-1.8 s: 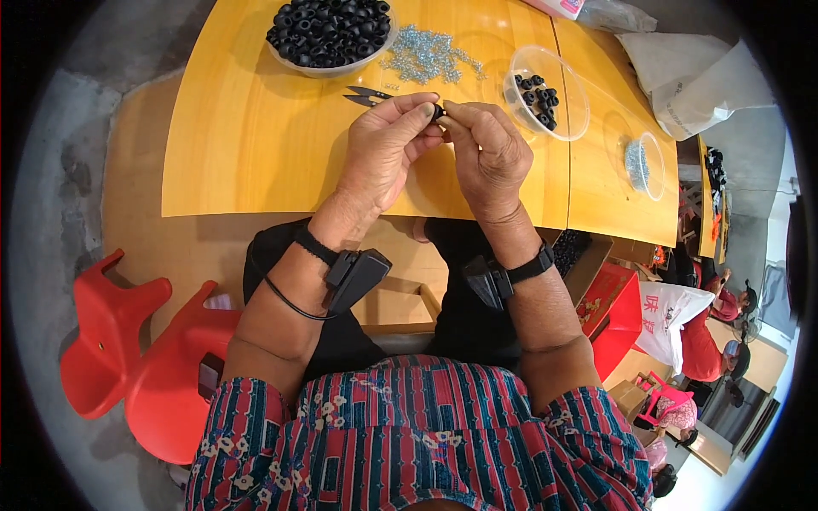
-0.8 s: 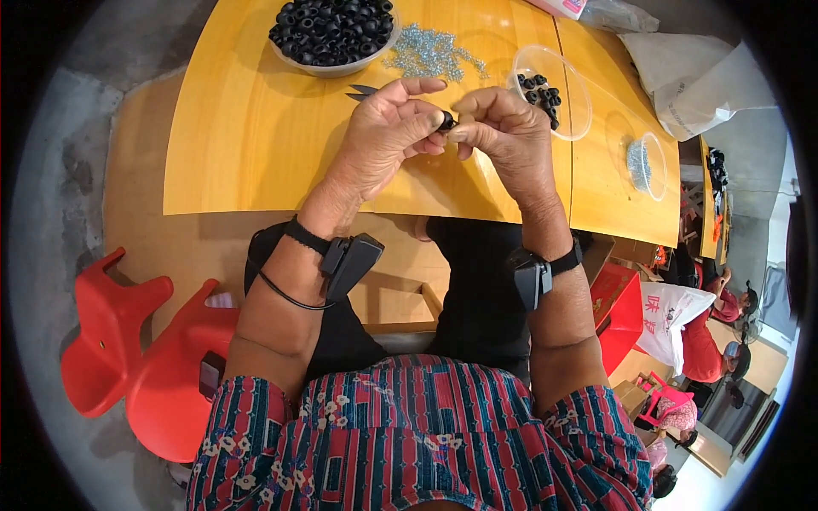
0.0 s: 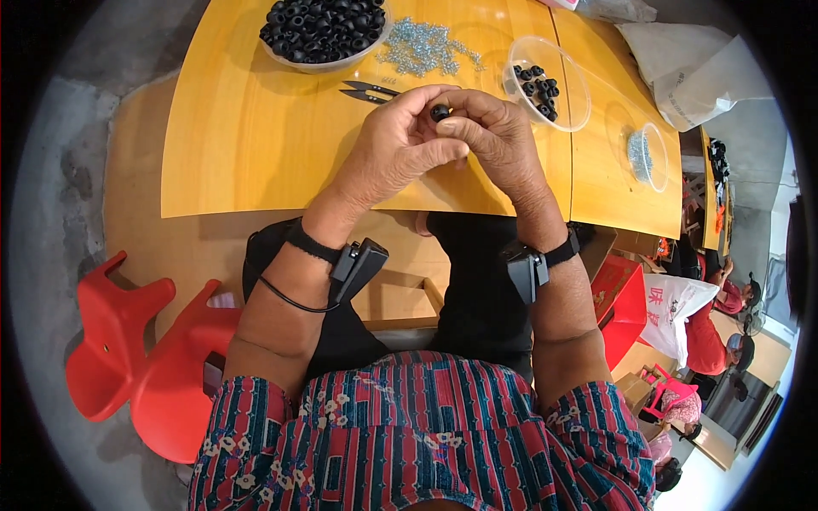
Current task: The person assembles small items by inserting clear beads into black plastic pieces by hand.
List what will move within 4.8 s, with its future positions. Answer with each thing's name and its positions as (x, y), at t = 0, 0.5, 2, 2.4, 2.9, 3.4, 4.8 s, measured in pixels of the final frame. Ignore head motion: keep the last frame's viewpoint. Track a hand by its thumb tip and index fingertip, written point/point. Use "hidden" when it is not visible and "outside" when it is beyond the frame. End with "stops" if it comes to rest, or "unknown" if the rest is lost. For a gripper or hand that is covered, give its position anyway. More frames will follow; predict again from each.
round black plastic piece: hidden hidden hidden hidden hidden (400, 53) (378, 85)
left hand: (464, 130)/(462, 98) (461, 129)/(459, 96) (443, 136)/(416, 156) (444, 126)/(427, 144) (432, 109)/(431, 124) (412, 87)/(416, 77) (370, 83)/(381, 81)
right hand: (445, 121)/(436, 107) (455, 114)/(442, 107) (379, 56)/(389, 43) (383, 64)/(387, 45) (380, 59)/(385, 39) (410, 50)/(402, 43) (440, 88)/(443, 79)

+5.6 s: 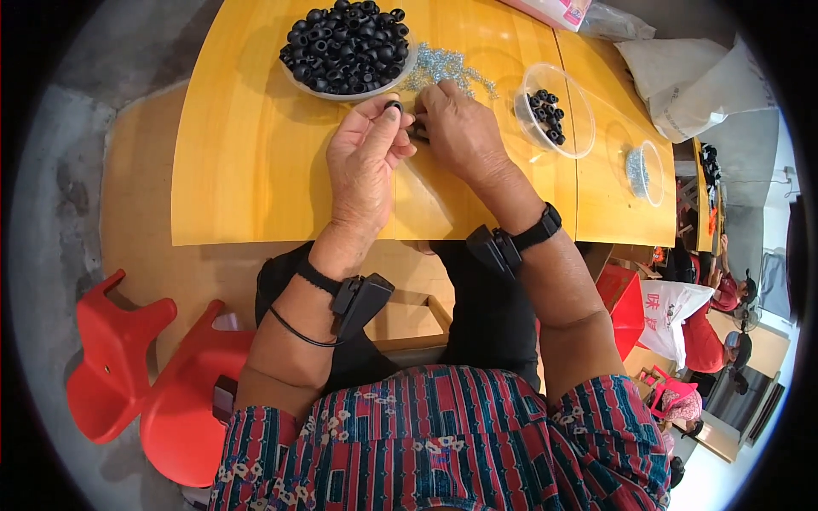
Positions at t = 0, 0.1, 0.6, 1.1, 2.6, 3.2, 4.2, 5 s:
round black plastic piece: (394, 107) (393, 107) (386, 106) (369, 109) (422, 120) (433, 127) (425, 121) (434, 129)
left hand: (389, 110)/(393, 103) (391, 110)/(394, 103) (385, 109)/(385, 101) (365, 110)/(364, 103) (425, 129)/(418, 111) (442, 137)/(431, 120) (425, 125)/(429, 116) (448, 144)/(442, 119)
right hand: (424, 116)/(430, 108) (431, 123)/(434, 111) (453, 108)/(453, 102) (417, 100)/(413, 87) (454, 119)/(448, 108) (454, 128)/(447, 119) stops

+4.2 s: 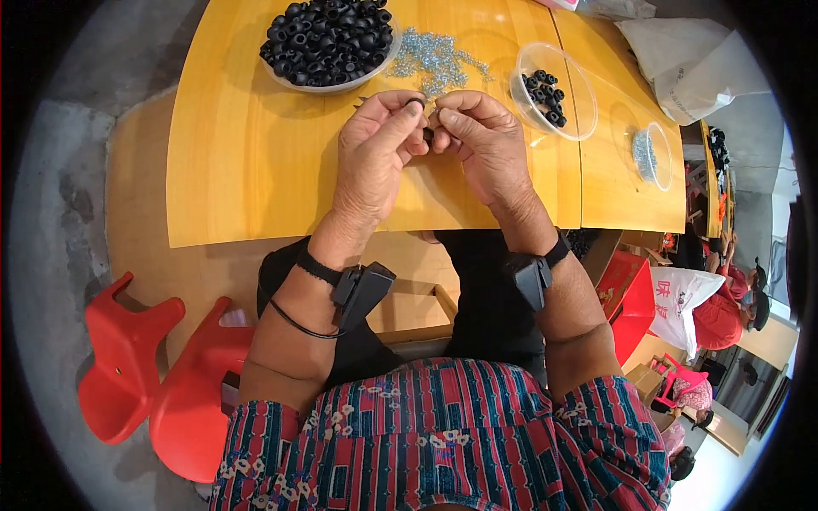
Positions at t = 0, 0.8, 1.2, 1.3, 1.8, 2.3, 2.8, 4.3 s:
left hand: (415, 108)/(420, 99) (441, 127)/(434, 102) (420, 113)/(434, 98) (418, 113)/(433, 98) (415, 114)/(424, 102) (417, 118)/(427, 106) (414, 116)/(426, 108) (413, 112)/(413, 102)
right hand: (446, 113)/(441, 103) (449, 108)/(445, 103) (451, 105)/(445, 100) (452, 104)/(445, 99) (443, 118)/(425, 101) (441, 118)/(430, 105) (439, 108)/(428, 102) (447, 96)/(435, 84)

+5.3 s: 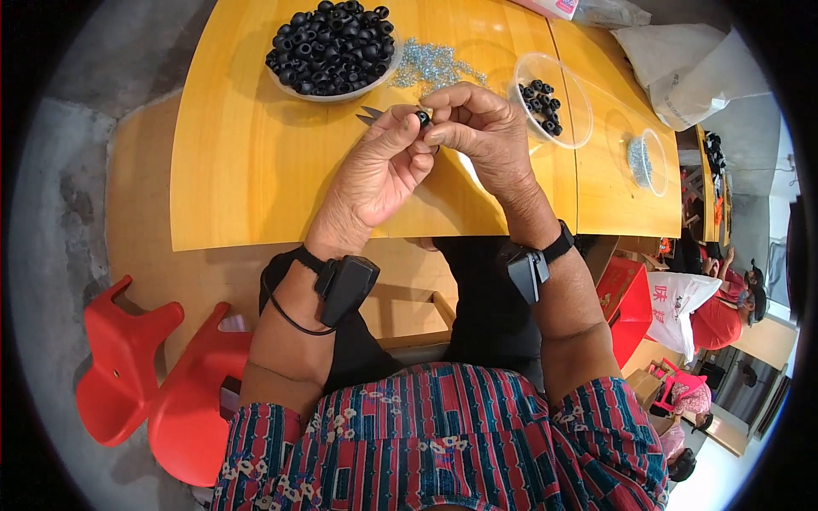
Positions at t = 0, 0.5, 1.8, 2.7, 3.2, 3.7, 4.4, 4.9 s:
small black plastic cap: hidden hidden hidden (456, 65) (447, 92) (439, 99) stops
right hand: (428, 132)/(428, 108) (423, 130)/(417, 112) (378, 70)/(362, 62) (468, 73)/(445, 63) (460, 100)/(441, 85) (449, 108)/(435, 92) stops

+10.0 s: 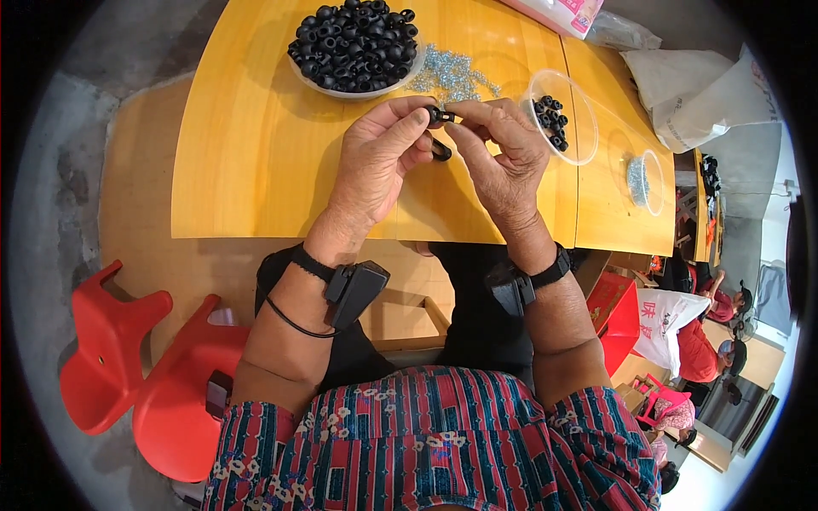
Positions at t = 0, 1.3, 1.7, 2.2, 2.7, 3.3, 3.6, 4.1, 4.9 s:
round black plastic piece: (432, 115) (434, 114) (434, 112) (442, 127) (430, 245) (439, 204) (456, 204) stops
small black plastic cap: (447, 116) (448, 116) (449, 115) (458, 128) (474, 253) (456, 208) (472, 208) stops
left hand: (420, 114)/(430, 105) (418, 111)/(429, 102) (421, 112)/(429, 102) (427, 123)/(439, 119) (412, 231)/(437, 220) (415, 199)/(430, 186) (434, 196)/(444, 184) (433, 202)/(440, 188) (443, 206)/(444, 190)
right hand: (455, 131)/(456, 110) (456, 127)/(457, 109) (458, 123)/(460, 105) (466, 136)/(470, 121) (479, 251)/(486, 238) (456, 220)/(464, 205) (472, 219)/(480, 204) (470, 221)/(477, 206) (475, 215)/(484, 208)

